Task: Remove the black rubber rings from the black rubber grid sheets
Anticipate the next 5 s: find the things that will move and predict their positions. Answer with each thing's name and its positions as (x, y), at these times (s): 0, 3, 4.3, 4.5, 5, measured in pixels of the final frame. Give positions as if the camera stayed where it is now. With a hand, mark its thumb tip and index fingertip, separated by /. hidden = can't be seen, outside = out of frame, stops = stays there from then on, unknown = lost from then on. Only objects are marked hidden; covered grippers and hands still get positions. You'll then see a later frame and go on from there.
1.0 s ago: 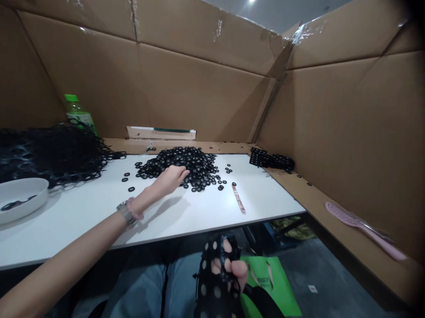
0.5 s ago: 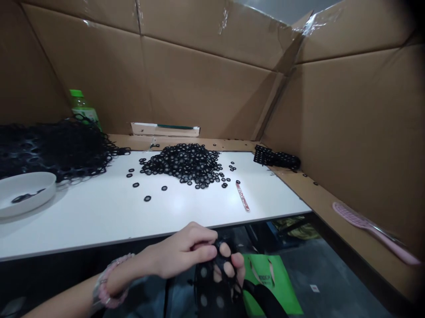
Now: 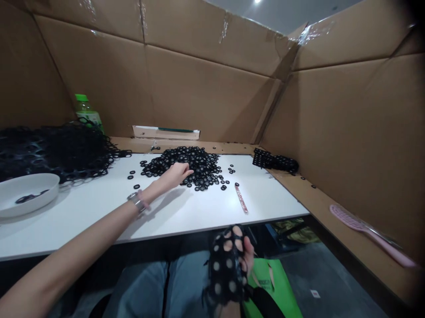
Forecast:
black rubber grid sheet: hidden (215, 274) (224, 270) (216, 260) (204, 268)
left hand: (192, 171)/(184, 175) (208, 234)/(205, 242) (188, 189)/(179, 203) (194, 165)/(185, 171) (216, 237)/(197, 242)

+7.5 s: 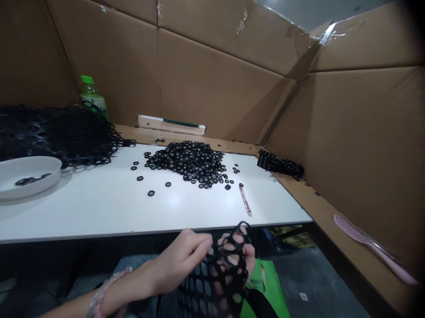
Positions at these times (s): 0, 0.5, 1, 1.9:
black rubber grid sheet: (216, 276) (221, 256) (232, 219) hidden
left hand: (207, 237)/(193, 255) (207, 157)/(202, 159) (136, 193)/(125, 174) (117, 176)/(110, 159)

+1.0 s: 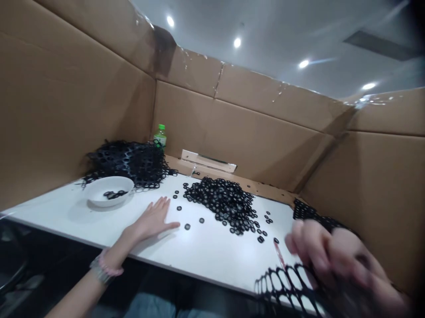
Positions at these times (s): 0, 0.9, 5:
left hand: (180, 224)/(172, 201) (169, 203)/(165, 187) (197, 227)/(192, 229)
right hand: (317, 237)/(317, 252) (191, 125)/(191, 127) (269, 244)/(268, 249)

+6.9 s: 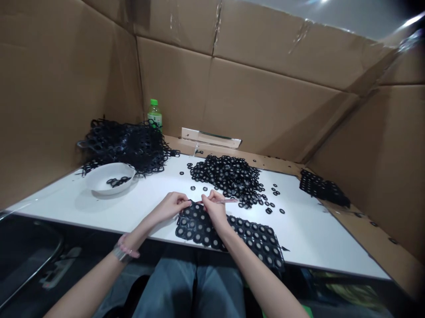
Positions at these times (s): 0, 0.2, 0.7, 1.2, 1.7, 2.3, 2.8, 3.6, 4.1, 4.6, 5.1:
pink craft knife: (224, 201) (222, 202) (215, 205) (231, 205) (220, 208) (219, 206) (223, 213) (215, 212) (220, 218) (214, 218) (236, 200)
left hand: (192, 203)/(188, 209) (192, 203)/(188, 209) (194, 202)/(190, 208) (192, 212)/(186, 216) (190, 211)/(179, 218) (190, 211)/(180, 220) (187, 222)/(174, 228) (188, 218)/(177, 226) (183, 230)/(170, 238) (182, 228)/(173, 237) (185, 207)/(179, 210)
right hand: (203, 195)/(210, 202) (202, 199)/(209, 204) (199, 201)/(205, 208) (216, 186)/(214, 186) (197, 206)/(204, 211) (196, 207)/(203, 211) (197, 207)/(205, 214) (194, 215)/(201, 219) (194, 215)/(202, 221) (189, 222)/(196, 226) (214, 194)/(221, 202)

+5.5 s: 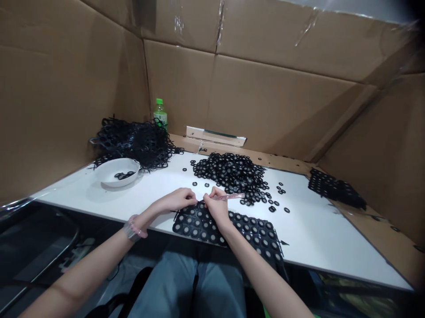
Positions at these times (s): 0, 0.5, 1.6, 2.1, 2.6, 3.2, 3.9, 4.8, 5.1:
pink craft knife: (227, 197) (221, 197) (224, 201) (215, 206) (229, 196) (220, 203) (227, 197) (217, 200) (212, 203)
left hand: (198, 202)/(194, 206) (197, 198)/(194, 205) (194, 213)/(182, 211) (197, 208)/(186, 211) (192, 216)/(193, 206) (191, 217)/(193, 205) (196, 203)/(193, 191) (188, 212)/(187, 195) (190, 210)/(184, 195)
right hand: (205, 194)/(212, 199) (203, 198)/(208, 202) (202, 206)/(207, 209) (200, 205)/(206, 210) (205, 197)/(213, 201) (199, 210)/(205, 212) (204, 200)/(210, 202) (196, 206)/(201, 209) (193, 208)/(199, 212)

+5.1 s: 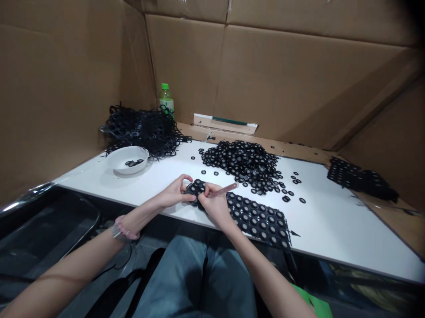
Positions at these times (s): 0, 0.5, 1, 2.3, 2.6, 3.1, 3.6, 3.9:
pink craft knife: (222, 191) (252, 177) (241, 179) (240, 184) (240, 183) (241, 184) (232, 186) (243, 184)
left hand: (199, 198)/(193, 183) (205, 182)/(204, 181) (214, 184)/(210, 188) (212, 192)/(202, 195) (211, 192)/(205, 195) (212, 191)/(208, 194) (211, 191)/(206, 194) (212, 195)/(205, 195)
right hand: (203, 196)/(209, 199) (227, 173)/(234, 180) (221, 181)/(227, 184) (219, 187)/(225, 191) (218, 187)/(225, 190) (218, 187)/(224, 191) (217, 189)/(222, 192) (220, 186)/(226, 190)

